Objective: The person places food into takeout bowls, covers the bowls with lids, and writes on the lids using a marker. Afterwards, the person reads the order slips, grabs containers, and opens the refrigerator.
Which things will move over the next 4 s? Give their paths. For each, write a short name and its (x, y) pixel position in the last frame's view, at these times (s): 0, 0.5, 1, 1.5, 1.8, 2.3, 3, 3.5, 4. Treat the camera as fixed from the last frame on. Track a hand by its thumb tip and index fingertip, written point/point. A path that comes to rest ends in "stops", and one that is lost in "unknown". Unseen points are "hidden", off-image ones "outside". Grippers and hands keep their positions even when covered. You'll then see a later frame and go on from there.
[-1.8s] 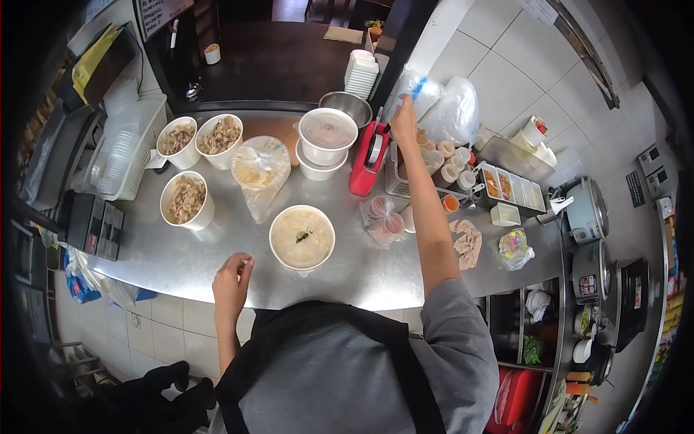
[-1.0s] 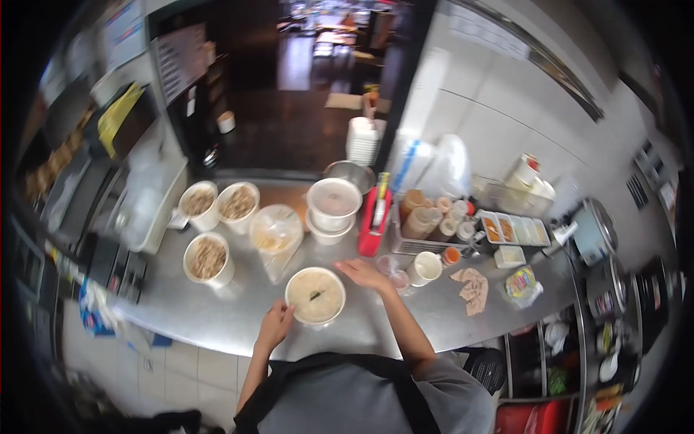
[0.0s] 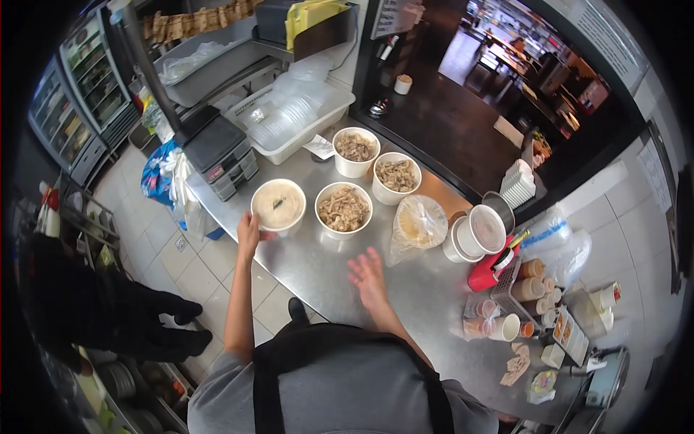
lidded paper bowl of beige porridge: (279, 205) (283, 187) (339, 178) (447, 190) stops
lidded paper bowl of pinkish food: (484, 230) (484, 230) (484, 230) (484, 230) (484, 230) (442, 277) (447, 297) (443, 290) (423, 290)
yellow marker: (518, 240) (518, 240) (518, 240) (518, 240) (518, 240) (518, 240) (537, 240) (492, 301) (516, 312)
black marker cap: hidden hidden hidden hidden hidden hidden (526, 242) (459, 313) (390, 279)
left hand: (256, 214)/(257, 220) (255, 187)/(253, 194) (299, 167)/(300, 172) (426, 179)/(422, 185) (427, 180)/(422, 186) (430, 264)/(434, 253) (451, 296)/(459, 285) (459, 319)/(446, 315) (401, 290)/(393, 286)
right hand: (366, 261)/(372, 251) (437, 260)/(446, 263) (423, 238)/(424, 244) (491, 254)/(499, 253) (505, 235)/(505, 232) (465, 267)/(464, 258) (541, 236)/(544, 238) (497, 288)/(487, 308) (534, 297)/(521, 316)

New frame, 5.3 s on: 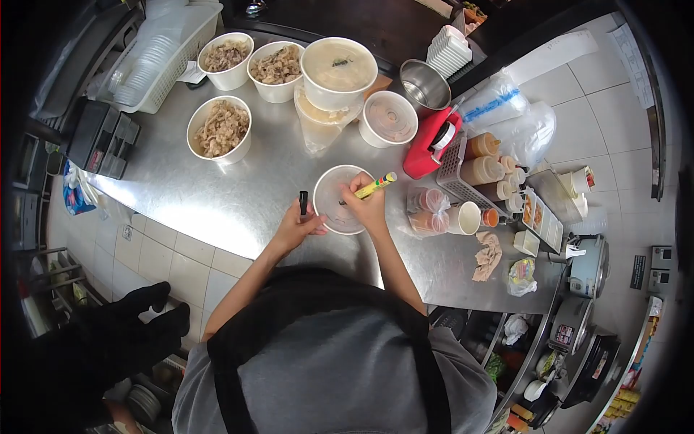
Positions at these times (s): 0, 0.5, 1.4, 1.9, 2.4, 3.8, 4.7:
lidded paper bowl of pinkish food: (343, 199) (343, 199) (344, 199) (344, 199) (344, 199) (336, 194) (293, 161)
lidded paper bowl of pinkish food: (388, 118) (388, 118) (388, 118) (388, 118) (388, 118) (388, 118) (370, 188)
yellow marker: (371, 188) (372, 187) (377, 182) (379, 181) (385, 179) (410, 162) (423, 172)
black marker cap: (304, 202) (303, 202) (304, 202) (303, 202) (303, 202) (291, 197) (362, 228)
left hand: (323, 218)/(310, 211) (323, 218)/(311, 211) (324, 217)/(312, 212) (323, 217)/(312, 212) (324, 217)/(312, 212) (312, 211)/(298, 204) (354, 227)/(362, 219)
right hand: (341, 189)/(355, 195) (348, 186)/(358, 194) (355, 182)/(363, 189) (356, 180)/(365, 188) (360, 179)/(369, 187) (381, 151)/(386, 167) (395, 159)/(399, 169)

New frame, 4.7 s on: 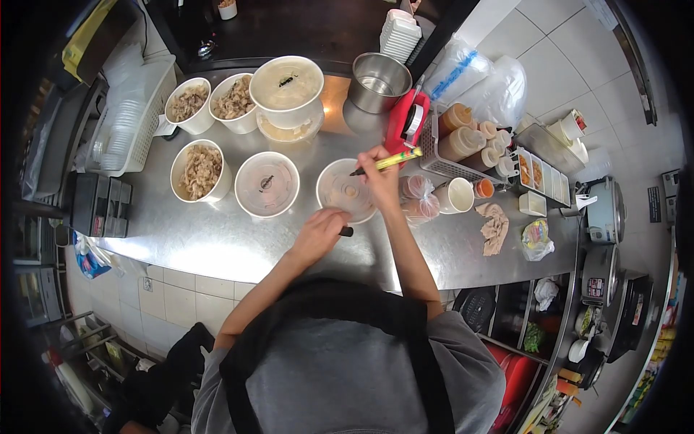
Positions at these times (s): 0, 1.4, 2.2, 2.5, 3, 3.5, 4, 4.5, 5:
yellow marker: (390, 162) (367, 171) (371, 169) (370, 168) (378, 165) (374, 164) (375, 165) (385, 183) (369, 216)
black marker cap: (346, 231) (344, 237) (344, 238) (344, 237) (344, 238) (344, 238) (344, 237) (337, 217) (333, 239)
left hand: (338, 232)/(343, 223) (339, 236)/(346, 229) (338, 236)/(346, 230) (339, 237)/(345, 230) (338, 238)/(345, 231) (339, 237)/(346, 230) (338, 236)/(345, 230) (342, 227)/(336, 213) (346, 246)/(333, 231)
right hand: (359, 157)/(366, 165) (344, 176)/(355, 182) (349, 173)/(360, 180) (349, 172)/(359, 180) (355, 170)/(364, 177) (352, 170)/(363, 177) (355, 169)/(363, 177) (343, 186)/(361, 197) (366, 199)/(380, 182)

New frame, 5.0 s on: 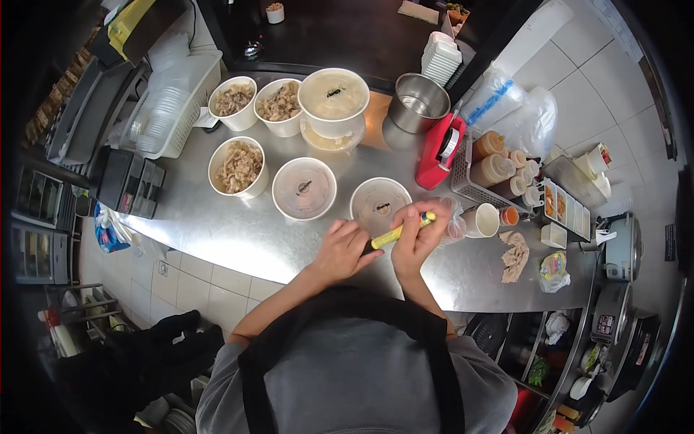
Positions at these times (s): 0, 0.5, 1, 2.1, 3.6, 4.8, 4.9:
lidded paper bowl of pinkish food: (304, 189) (304, 189) (310, 191) (402, 121) stops
lidded paper bowl of pinkish food: (381, 207) (385, 208) (395, 142) (390, 153) stops
yellow marker: (399, 231) (460, 115) stops
white paper order slip: hidden hidden hidden hidden (166, 170) (189, 212) (219, 227)
left hand: (377, 256)/(367, 240) (279, 205)/(271, 205) (286, 206)/(286, 208) (298, 248)/(302, 238) (167, 169)/(166, 151) (180, 219)/(177, 217) (207, 235)/(204, 232)
right hand: (404, 213)/(418, 199) (383, 237)/(388, 224) (389, 175)/(397, 164) (440, 56)/(456, 45) (116, 126)/(114, 119) outside unknown

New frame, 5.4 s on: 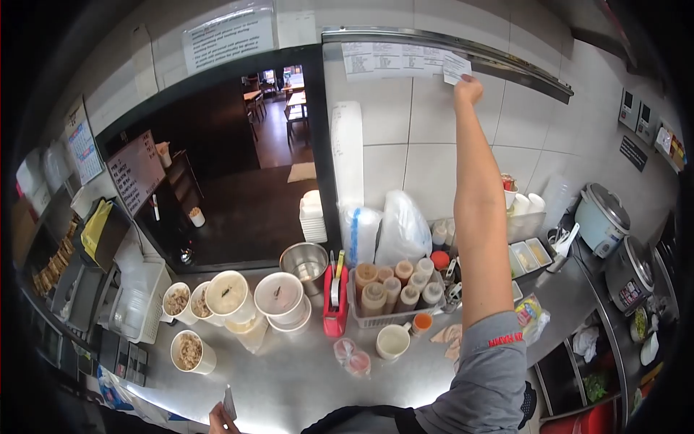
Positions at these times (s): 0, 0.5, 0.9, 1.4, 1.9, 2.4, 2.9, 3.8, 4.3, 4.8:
white paper order slip: (229, 403) (289, 390) (369, 433) outside hidden hidden hidden hidden hidden hidden
left hand: (223, 411)/(219, 406) (282, 398)/(265, 387) (365, 423)/(363, 405) outside unknown
right hand: (461, 81)/(461, 72) (411, 200)/(404, 182) outside/(374, 429) outside unknown

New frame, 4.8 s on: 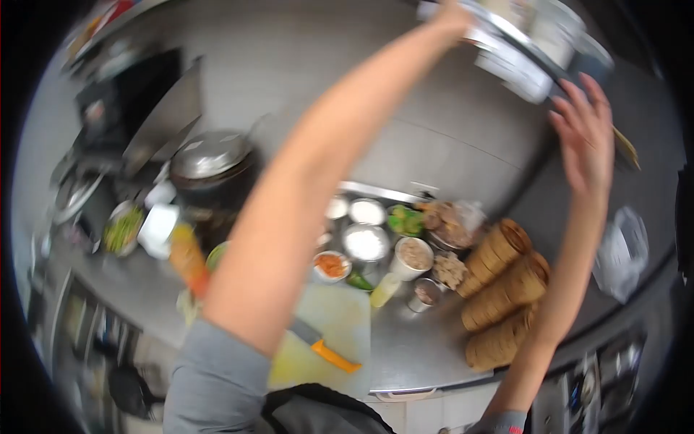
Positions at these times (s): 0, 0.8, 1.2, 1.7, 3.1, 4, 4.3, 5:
left hand: (474, 19)/(467, 23) (464, 41)/(463, 34) (130, 358)/(128, 351) (93, 414)/(90, 410) unknown

